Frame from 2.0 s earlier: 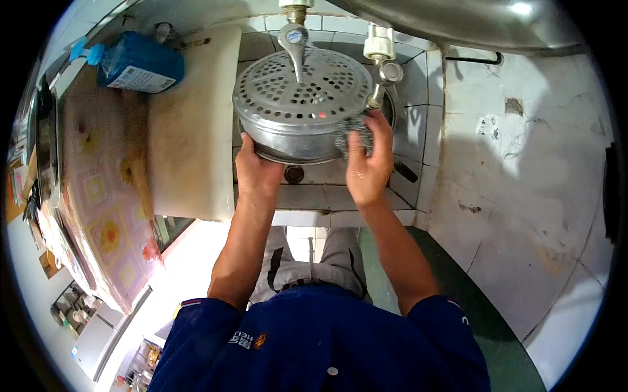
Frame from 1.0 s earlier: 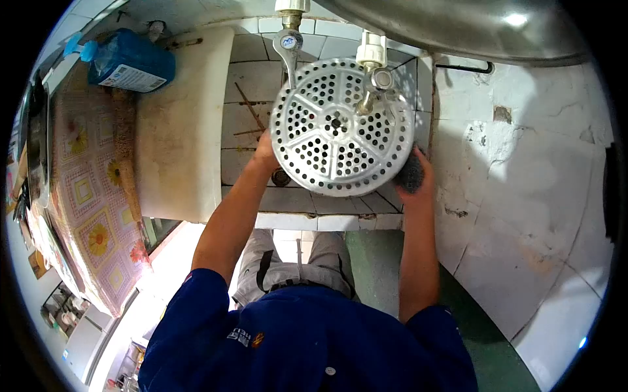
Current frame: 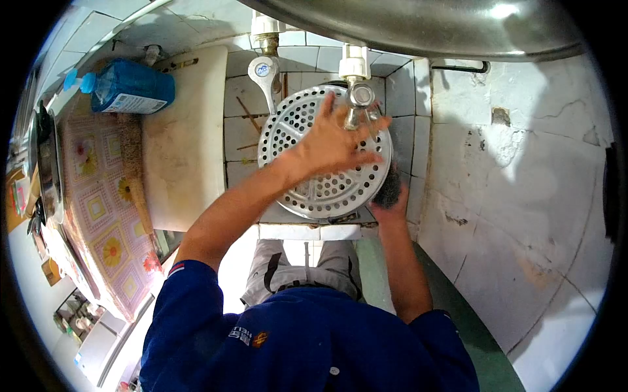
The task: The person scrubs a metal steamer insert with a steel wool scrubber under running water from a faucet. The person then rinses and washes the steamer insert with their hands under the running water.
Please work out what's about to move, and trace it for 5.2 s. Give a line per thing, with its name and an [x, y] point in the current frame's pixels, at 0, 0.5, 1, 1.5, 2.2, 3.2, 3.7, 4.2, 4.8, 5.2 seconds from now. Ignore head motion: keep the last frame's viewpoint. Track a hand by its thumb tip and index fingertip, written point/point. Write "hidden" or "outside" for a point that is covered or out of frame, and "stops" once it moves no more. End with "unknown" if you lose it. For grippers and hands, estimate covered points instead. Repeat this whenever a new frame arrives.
perforated metal steamer insert: [325, 152] [312, 167] [317, 175] [296, 149] [316, 157] [289, 152] [289, 138] [314, 142] [316, 156] [323, 137]
steel wool scrubber: [388, 189] [388, 167] [375, 153] [361, 137] [360, 203] [345, 220] [383, 140] hidden hidden hidden
left hand: [373, 160]/[382, 116] [278, 106]/[275, 101] [252, 156]/[254, 167] [228, 167]/[241, 163] [269, 185]/[281, 172] [315, 185]/[307, 178] [309, 199]/[308, 192] [317, 215]/[324, 201] [337, 149]/[325, 107] [278, 187]/[268, 157]
right hand: [393, 171]/[380, 159] [382, 140]/[368, 143] [352, 100]/[343, 108] [369, 109]/[362, 112] [366, 196]/[379, 174] [343, 208]/[344, 200] [382, 133]/[381, 134] [361, 173]/[366, 151] [373, 178]/[382, 153] [372, 166]/[377, 151]

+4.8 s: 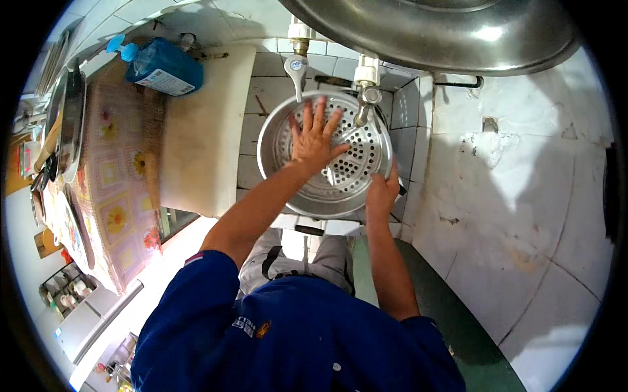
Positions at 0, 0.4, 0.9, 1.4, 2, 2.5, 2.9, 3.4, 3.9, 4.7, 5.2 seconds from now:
perforated metal steamer insert: [326, 153] [333, 137] [295, 124] [307, 139] [310, 178] [265, 216] [213, 200] [226, 229] [227, 288] [231, 275] [204, 192]
left hand: [345, 148]/[338, 109] [290, 174]/[286, 143] [262, 170]/[231, 139] [267, 169]/[250, 141] [260, 175]/[267, 179] [204, 159]/[236, 203] [141, 181]/[179, 182] [126, 215]/[154, 204] [100, 263]/[114, 224] [86, 254]/[103, 206] [106, 223]/[115, 176]
right hand: [375, 176]/[384, 156] [375, 167]/[380, 154] [344, 134]/[358, 124] [374, 136]/[377, 127] [367, 161]/[374, 147] [311, 228]/[337, 214] [316, 198]/[324, 199] [471, 217]/[376, 151] [577, 274]/[493, 204] [581, 246]/[537, 197] [493, 173]/[441, 120]

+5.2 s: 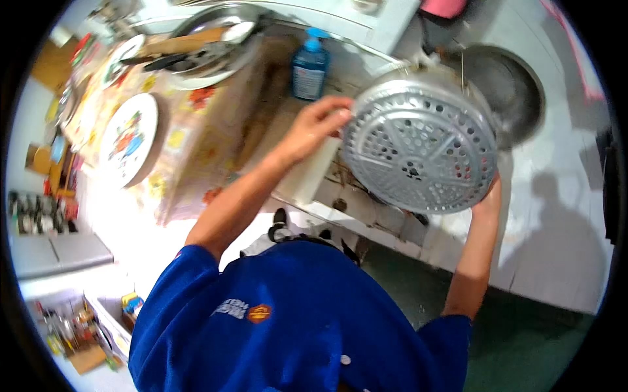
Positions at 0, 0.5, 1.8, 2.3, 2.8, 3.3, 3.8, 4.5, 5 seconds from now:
perforated metal steamer insert: [420, 139] [425, 151] [408, 149] [401, 141] [391, 135] [392, 141] [390, 138] [427, 137] [433, 153]
left hand: [349, 122]/[353, 107] [314, 112]/[321, 101] [327, 142]/[343, 132] [311, 137]/[344, 146] [300, 142]/[333, 136] [314, 145]/[322, 126] [298, 143]/[323, 140] [271, 92]/[319, 92] [280, 116]/[326, 118]
right hand: [493, 157]/[478, 148] [484, 185]/[473, 168] [453, 189]/[438, 170] [454, 187]/[446, 169] [462, 183]/[446, 159] [437, 190]/[429, 173] [437, 198]/[432, 175] [467, 180]/[449, 158] [463, 187]/[448, 169]

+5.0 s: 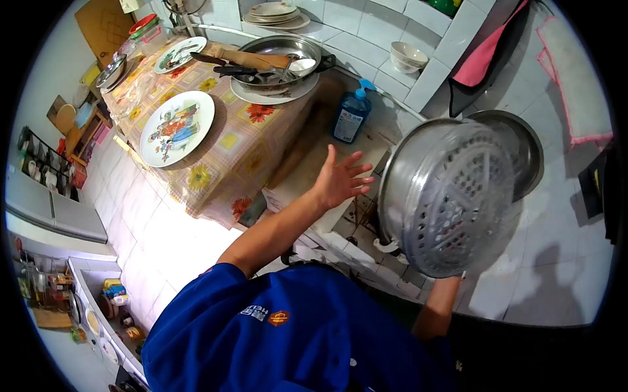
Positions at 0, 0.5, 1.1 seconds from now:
perforated metal steamer insert: [446, 198] [407, 203] [293, 141]
left hand: [333, 145]/[366, 156] [349, 157]/[372, 165] [220, 167]/[233, 141]
right hand: [468, 227]/[456, 213] [457, 226]/[447, 214] [432, 156]/[402, 148]

